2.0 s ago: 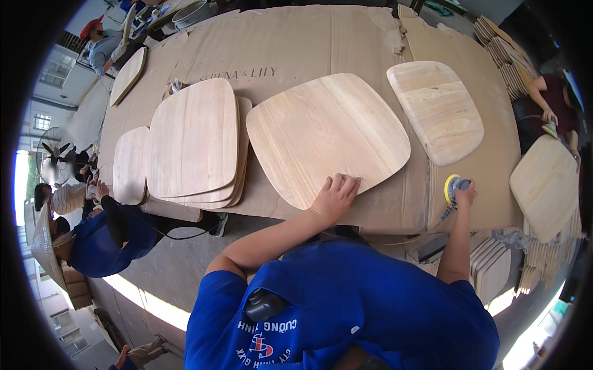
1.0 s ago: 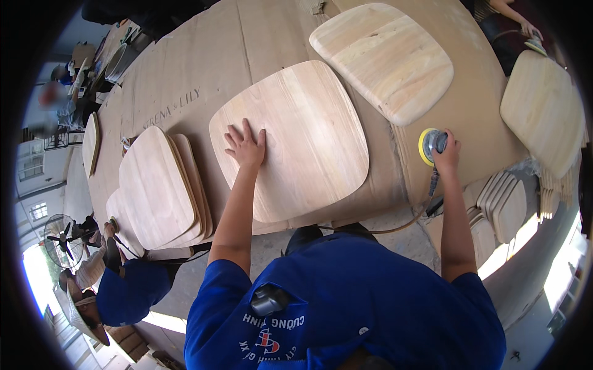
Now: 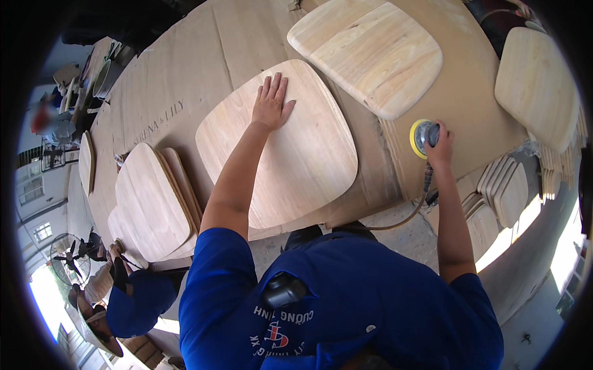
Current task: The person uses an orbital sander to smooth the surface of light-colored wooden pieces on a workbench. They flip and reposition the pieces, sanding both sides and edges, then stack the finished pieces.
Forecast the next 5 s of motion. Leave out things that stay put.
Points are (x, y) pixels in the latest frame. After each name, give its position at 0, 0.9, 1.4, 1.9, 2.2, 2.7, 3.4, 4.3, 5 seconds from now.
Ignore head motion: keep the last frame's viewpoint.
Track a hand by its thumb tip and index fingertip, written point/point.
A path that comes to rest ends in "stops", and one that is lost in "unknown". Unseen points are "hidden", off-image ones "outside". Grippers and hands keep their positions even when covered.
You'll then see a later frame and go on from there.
orbital sander with yellow pad: (425, 138) (430, 140) (386, 148) (283, 85) (284, 103) (277, 99) (294, 109) (318, 120) (330, 178)
right hand: (427, 143)/(438, 120) (432, 145)/(444, 123) (395, 162)/(392, 132) (293, 84)/(277, 70) (295, 109)/(276, 91) (285, 101)/(268, 88) (302, 111)/(285, 95) (327, 123)/(308, 106) (342, 177)/(316, 171)

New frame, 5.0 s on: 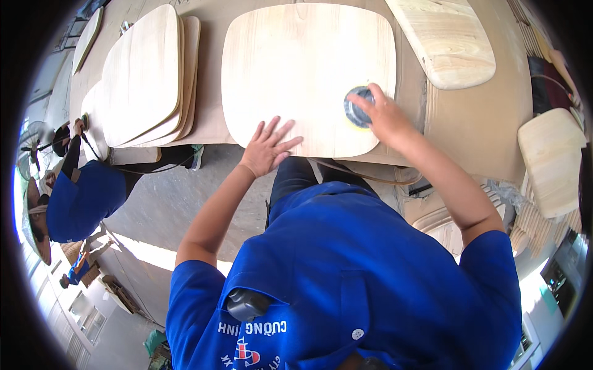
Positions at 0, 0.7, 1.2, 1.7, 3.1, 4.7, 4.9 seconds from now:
orbital sander with yellow pad: (361, 107) (320, 79) (330, 61) (344, 37) (382, 129) (470, 110) (470, 110)
pale wooden seat panel: (309, 79) (310, 78) (309, 78) (309, 81) (311, 80) (140, 86) (136, 81)
left hand: (290, 153)/(301, 136) (275, 114)/(278, 88) (261, 86)/(274, 67) (272, 38)/(277, 19) (243, 119)/(234, 119) (103, 136)/(108, 143) (97, 110)/(97, 115)
right hand: (373, 112)/(351, 94) (342, 88)/(324, 67) (355, 85)/(340, 60) (366, 64)/(359, 36) (393, 140)/(378, 112) (178, 95)/(188, 85) (189, 93)/(189, 87)

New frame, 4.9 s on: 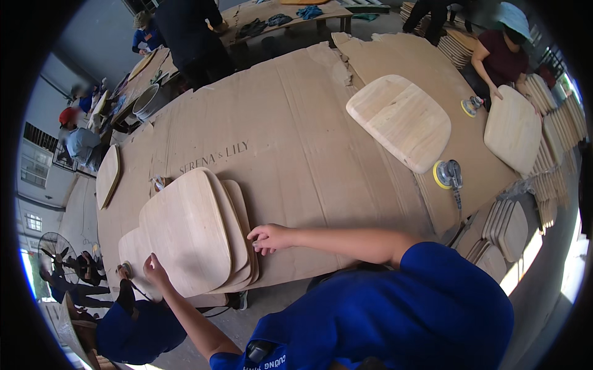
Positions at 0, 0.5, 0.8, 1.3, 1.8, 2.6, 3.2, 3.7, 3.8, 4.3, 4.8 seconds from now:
orbital sander with yellow pad: (448, 174) (449, 168) (444, 178) (447, 184) (447, 184) (447, 184) (447, 184) (447, 184) (447, 183) (442, 184) (442, 184)
pale wooden seat panel: (512, 129) (512, 129) (512, 129) (429, 111) (404, 122) (378, 120) (337, 209) (333, 213) (334, 213) (336, 211) (341, 211)
left hand: (151, 254)/(150, 258) (344, 132)/(345, 141) (352, 108)/(350, 122) (384, 136)/(355, 131) (373, 153)/(354, 152) (252, 149)/(228, 135) (323, 279)/(330, 268) (398, 256)/(410, 242) (394, 258)/(405, 243) (391, 227)/(400, 213) (380, 193)/(384, 175)
right hand: (254, 244)/(249, 238) (439, 180)/(451, 167) (434, 195)/(447, 181) (448, 162)/(455, 157) (433, 148)/(445, 141) (353, 167)/(341, 177) (398, 219)/(396, 213) (439, 201)/(440, 199) (445, 193)/(446, 190) (441, 181)/(448, 167) (440, 183)/(446, 170)

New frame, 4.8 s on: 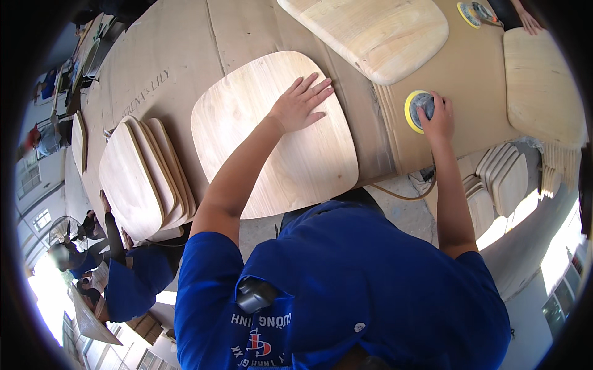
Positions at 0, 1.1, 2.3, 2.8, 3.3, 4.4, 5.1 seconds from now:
orbital sander with yellow pad: (422, 111) (427, 109) (269, 66) (209, 87) (218, 72) (274, 65) (234, 152)
left hand: (323, 112)/(331, 88) (228, 96)/(205, 103) (269, 156)/(244, 139) unknown
right hand: (421, 108)/(432, 92) (427, 105)/(437, 89) (274, 68)/(260, 44) (214, 86)/(197, 71) (221, 74)/(208, 55) (279, 66)/(261, 43) (240, 146)/(223, 147)

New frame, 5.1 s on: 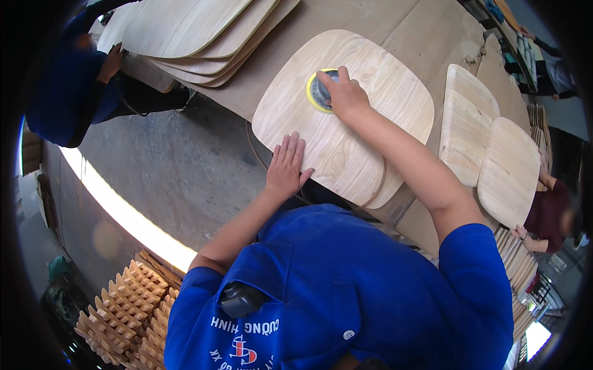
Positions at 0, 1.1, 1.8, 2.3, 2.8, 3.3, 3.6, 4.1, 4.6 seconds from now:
orbital sander with yellow pad: (325, 91) (340, 73) (309, 93) (338, 83) (339, 76) (348, 115) (327, 130) (339, 101) (349, 92)
right hand: (334, 93)/(320, 77) (344, 81)/(338, 57) (317, 105)/(304, 81) (343, 91)/(338, 64) (343, 83)/(337, 60) (357, 129)/(343, 103) (343, 144)/(320, 122) (349, 110)/(334, 89) (359, 102)/(346, 77)

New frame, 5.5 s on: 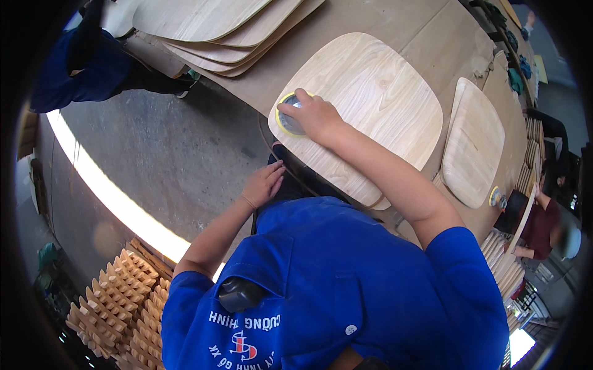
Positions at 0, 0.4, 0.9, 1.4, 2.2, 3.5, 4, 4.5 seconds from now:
orbital sander with yellow pad: (294, 115) (329, 151) (290, 142) (373, 186) (436, 215) (446, 210) stops
pale wooden seat panel: (358, 118) (358, 118) (358, 118) (356, 122) (368, 122) outside outside outside
pale wooden seat panel: (523, 219) (523, 219) (523, 219) (523, 219) (523, 219) (523, 219) (523, 219) (501, 181)
left hand: (280, 179)/(284, 168) (227, 138)/(230, 144) (225, 114)/(230, 119) (281, 134)/(279, 143) (304, 146)/(303, 143) (159, 23)/(168, 32) (402, 71)/(398, 73) (450, 128)/(432, 109)
right hand: (304, 119)/(283, 109) (339, 163)/(316, 154) (287, 153)/(270, 145) (381, 200)/(368, 184) (434, 218)/(453, 213) (296, 5)/(308, 3) (399, 146)/(406, 137) (470, 198)/(467, 203)

